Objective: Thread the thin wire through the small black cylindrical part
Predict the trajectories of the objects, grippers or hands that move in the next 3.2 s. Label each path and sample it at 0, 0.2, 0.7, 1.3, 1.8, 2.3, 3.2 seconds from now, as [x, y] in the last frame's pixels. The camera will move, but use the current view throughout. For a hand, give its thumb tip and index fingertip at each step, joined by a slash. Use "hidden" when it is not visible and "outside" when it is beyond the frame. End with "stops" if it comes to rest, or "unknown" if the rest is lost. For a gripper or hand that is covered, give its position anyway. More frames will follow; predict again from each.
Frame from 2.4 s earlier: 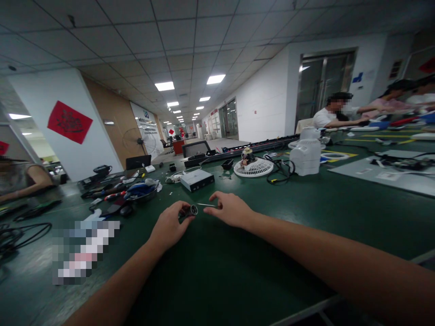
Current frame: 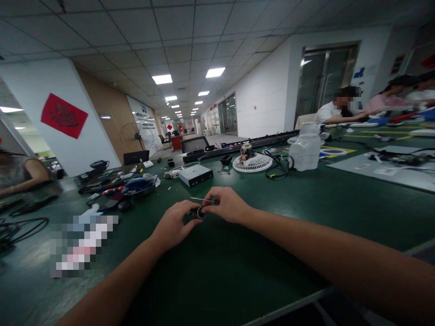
small dark metal ring: [201, 212] [201, 211] [201, 213] [201, 212] [199, 211] [196, 210] [214, 208]
left hand: [200, 220]/[204, 209] [200, 219]/[204, 209] [199, 220]/[202, 211] [200, 220]/[204, 209] [198, 217]/[198, 208] [196, 217]/[193, 209] [198, 220]/[197, 213]
right hand: [203, 211]/[203, 207] [203, 210]/[204, 208] [204, 214]/[205, 211] [204, 211]/[205, 208] [209, 196]/[206, 195] [211, 206]/[206, 205] [214, 208]/[209, 210]

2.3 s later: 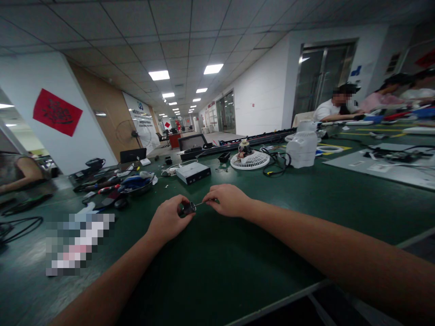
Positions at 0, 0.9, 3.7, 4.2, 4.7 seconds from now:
small black cylindrical part: [187, 209] [190, 212] [165, 198] stops
thin screwdriver with brown handle: [207, 201] [210, 203] [222, 192] stops
small dark metal ring: [193, 207] [211, 205] stops

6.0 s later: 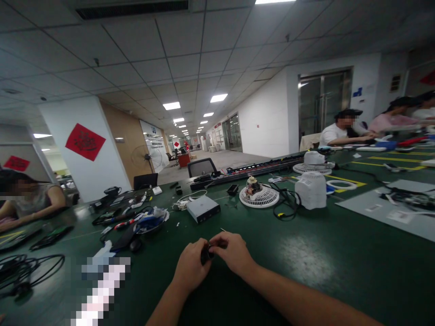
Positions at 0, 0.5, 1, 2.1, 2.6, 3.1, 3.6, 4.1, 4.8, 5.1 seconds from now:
thin screwdriver with brown handle: [223, 239] [223, 244] hidden [226, 234] [227, 234] [231, 234] [231, 238] [222, 241] stops
left hand: [208, 257]/[210, 249] [209, 257]/[211, 250] [209, 259]/[211, 251] [211, 259]/[213, 251] [213, 256]/[215, 242] [212, 253]/[214, 240] [204, 249]/[202, 242] [208, 249]/[205, 247] [211, 252]/[207, 249] [211, 253]/[207, 250]
right hand: [212, 249]/[208, 244] [213, 250]/[210, 246] [212, 254]/[209, 245] [212, 256]/[216, 250] [214, 251]/[215, 250] [227, 232]/[227, 232] [236, 239]/[231, 240] [228, 243]/[222, 243] stops

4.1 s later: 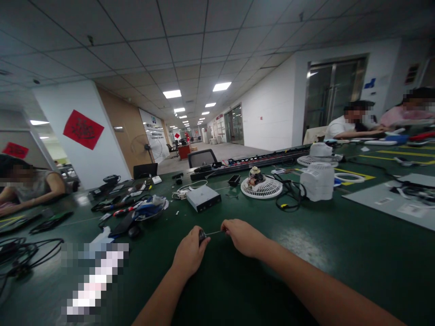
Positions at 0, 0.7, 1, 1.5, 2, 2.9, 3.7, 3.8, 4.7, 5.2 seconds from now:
small black cylindrical part: [202, 236] [204, 238] [205, 239] [205, 240] [204, 239] [205, 241] [206, 243] [207, 245] [197, 238] [201, 247]
thin screwdriver with brown handle: [222, 231] [223, 233] [223, 234] [223, 234] [222, 230] [224, 234] [219, 239] [218, 243] [220, 232] [221, 237]
left hand: [208, 238]/[204, 236] [211, 241]/[207, 238] [211, 242]/[207, 239] [209, 245]/[207, 238] [209, 243]/[208, 236] [210, 245]/[209, 237] [210, 246]/[213, 238] [208, 248]/[213, 244] [196, 235]/[202, 230] [201, 247]/[203, 246]
right hand: [228, 233]/[222, 233] [230, 233]/[224, 235] [230, 234]/[224, 235] [229, 233]/[222, 235] [229, 231]/[223, 233] [229, 233]/[223, 236] [232, 242]/[224, 244] [232, 248]/[224, 248] [228, 234]/[218, 233] [227, 234]/[220, 238]

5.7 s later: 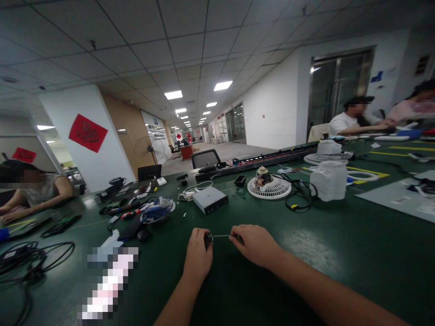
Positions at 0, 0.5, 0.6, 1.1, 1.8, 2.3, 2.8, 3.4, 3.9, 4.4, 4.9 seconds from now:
small black cylindrical part: [208, 239] [218, 244] [219, 247] [219, 246] [219, 244] [219, 245] [214, 240] [214, 244] [215, 246] [216, 246] [210, 242]
thin screwdriver with brown handle: [230, 236] [234, 235] [231, 235] [236, 231] [232, 238] [238, 228] [237, 227] [233, 240] [234, 242] [234, 242] [232, 236]
small dark metal ring: [210, 238] hidden hidden hidden hidden hidden [217, 237] [218, 242] [218, 244] [227, 251] [230, 267]
left hand: [207, 240]/[211, 233] [217, 247]/[224, 241] [219, 250]/[226, 243] [223, 251]/[226, 238] [220, 247]/[222, 232] [224, 249]/[223, 232] [216, 242]/[217, 230] [216, 247]/[220, 236] [217, 248]/[221, 237] [217, 249]/[223, 238] [211, 243]/[213, 233]
right hand: [232, 237]/[233, 240] [227, 247]/[235, 243] [229, 248]/[237, 245] [228, 241]/[238, 238] [229, 240]/[236, 246] [226, 244]/[241, 237] [228, 232]/[234, 239] [231, 241]/[232, 243] [230, 243]/[232, 245] [230, 242]/[235, 246] [227, 253]/[236, 246]

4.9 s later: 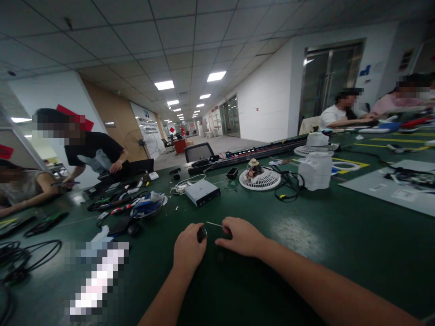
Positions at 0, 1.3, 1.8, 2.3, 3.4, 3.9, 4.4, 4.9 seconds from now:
small black cylindrical part: [202, 234] [213, 240] [211, 239] [204, 235] [208, 236] [210, 237] [206, 235] [201, 233]
small dark metal ring: [220, 256] [218, 237] [215, 237] [209, 233] [212, 235] [214, 236] [210, 233] hidden
left hand: [202, 235]/[205, 226] [219, 248]/[219, 235] [217, 243]/[217, 232] [208, 238]/[206, 230] [210, 239]/[210, 233] [211, 240]/[211, 235] [209, 237]/[208, 228] [202, 234]/[202, 223]
right hand: [217, 244]/[226, 236] [222, 238]/[232, 232] [218, 236]/[227, 237] [225, 227]/[218, 228] [227, 226]/[221, 228] [226, 228]/[222, 231] [230, 227]/[232, 232] [216, 235]/[212, 225]

